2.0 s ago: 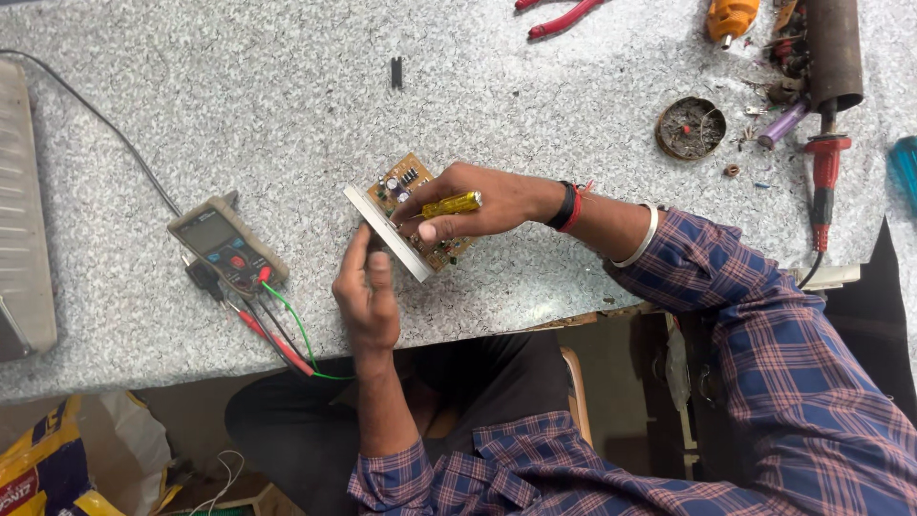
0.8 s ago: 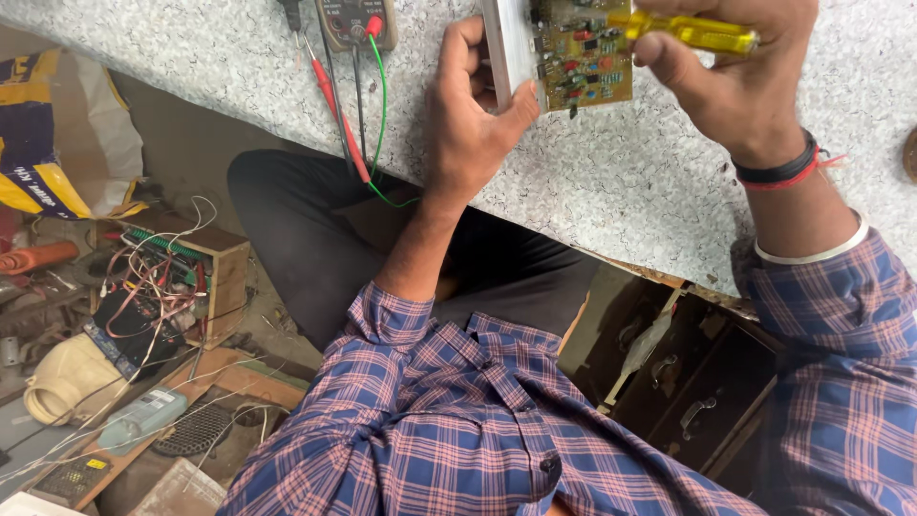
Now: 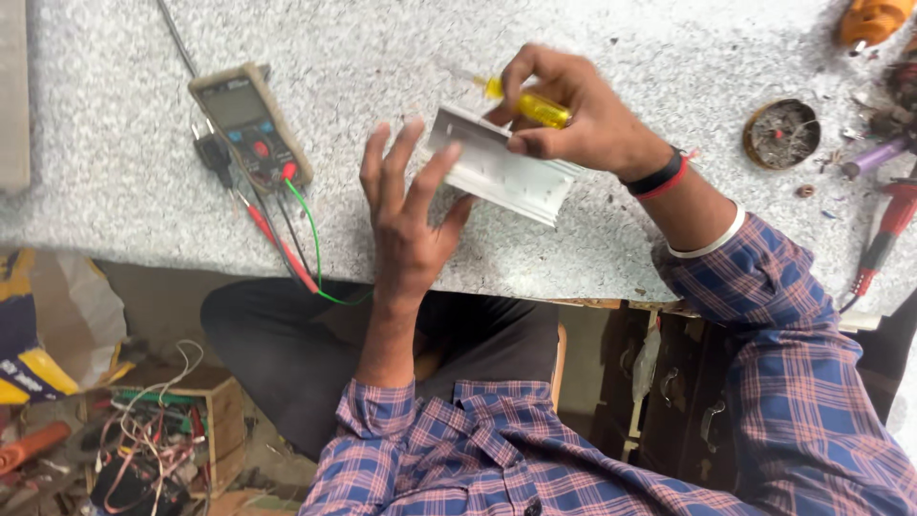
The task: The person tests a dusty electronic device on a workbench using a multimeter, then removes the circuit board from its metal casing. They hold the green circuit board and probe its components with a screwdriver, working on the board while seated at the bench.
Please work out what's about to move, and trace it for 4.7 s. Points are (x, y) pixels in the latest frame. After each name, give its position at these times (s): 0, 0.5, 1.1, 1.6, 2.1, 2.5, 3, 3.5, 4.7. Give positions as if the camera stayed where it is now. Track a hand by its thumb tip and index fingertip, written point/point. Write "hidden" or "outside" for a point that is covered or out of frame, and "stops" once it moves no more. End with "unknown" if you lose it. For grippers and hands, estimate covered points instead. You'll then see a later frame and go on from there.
circuit board with metal heat sink: (502, 166) (410, 150) (435, 147) (428, 133) (427, 128) (425, 132) (418, 130) (409, 144) (429, 140)
yellow-handled screwdriver: (513, 97) (572, 10) (512, 110) (514, 106) (514, 115) (510, 121) (509, 125) (482, 128) (498, 128)
left hand: (474, 201)/(455, 154) (439, 175)/(389, 174) (434, 147)/(400, 125) (444, 146)/(405, 123) (445, 140)/(406, 117) (446, 143)/(403, 119) (435, 153)/(403, 132) (409, 158)/(375, 135) (444, 166)/(385, 112)
right hand: (508, 147)/(510, 107) (613, 5)/(561, 30) (505, 109)/(508, 106) (514, 101)/(523, 107) (511, 117)/(518, 106) (507, 127)/(515, 117) (508, 139)/(506, 126) (492, 143)/(493, 112) (496, 148)/(507, 119)

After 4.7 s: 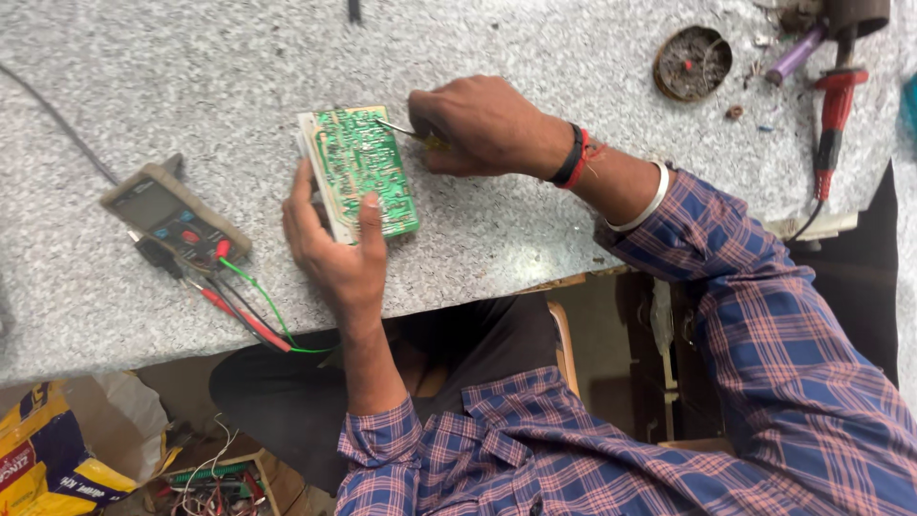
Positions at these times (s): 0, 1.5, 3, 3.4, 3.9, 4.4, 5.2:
circuit board with metal heat sink: (357, 172) (396, 162) (367, 163) (386, 162) (396, 160) (342, 165) (322, 150)
yellow-handled screwdriver: (424, 138) (436, 120) (396, 121) (427, 136) (470, 157) (454, 152) (427, 142)
left hand: (378, 192)/(306, 159) (429, 226)/(313, 142) (380, 210)/(295, 159) (413, 226)/(314, 150) (390, 198)/(296, 150) (381, 163)/(285, 166) (378, 147)/(300, 143)
right hand: (429, 157)/(430, 126) (439, 136)/(428, 116) (400, 135)/(392, 121) (391, 139)/(382, 147) (420, 131)/(411, 132) (436, 117)/(406, 92) (429, 148)/(430, 142)

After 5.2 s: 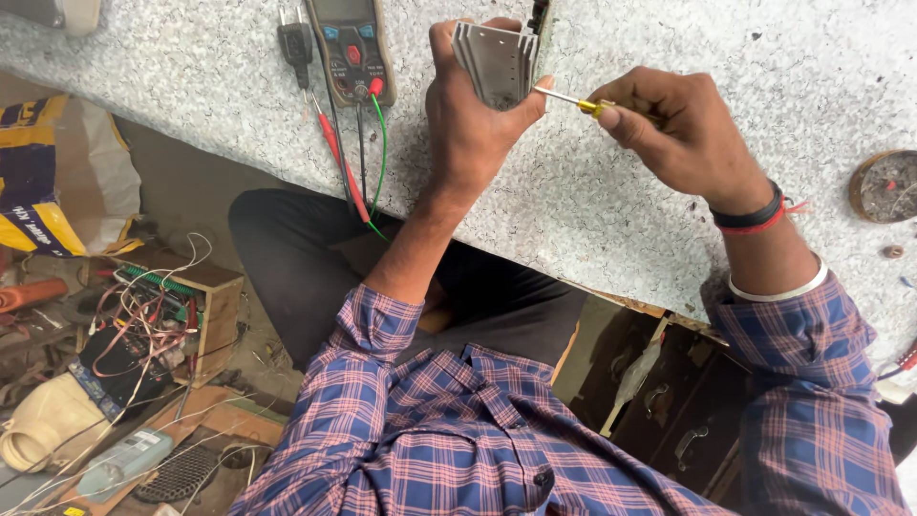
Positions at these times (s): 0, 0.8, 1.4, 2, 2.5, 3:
circuit board with metal heat sink: (500, 54) (490, 72) (489, 81) stops
yellow-handled screwdriver: (599, 110) (598, 121) (589, 133) (588, 141) (587, 141) (587, 129)
left hand: (549, 85)/(487, 34) (538, 92)/(490, 45) (532, 100)/(490, 70) (533, 106)/(494, 54) (533, 109)/(495, 55) (532, 95)/(488, 48)
right hand: (602, 118)/(597, 112) (609, 101)/(586, 150) (599, 113)/(591, 161) (599, 120)/(590, 172) (599, 126)/(582, 173) (576, 133)/(584, 117)

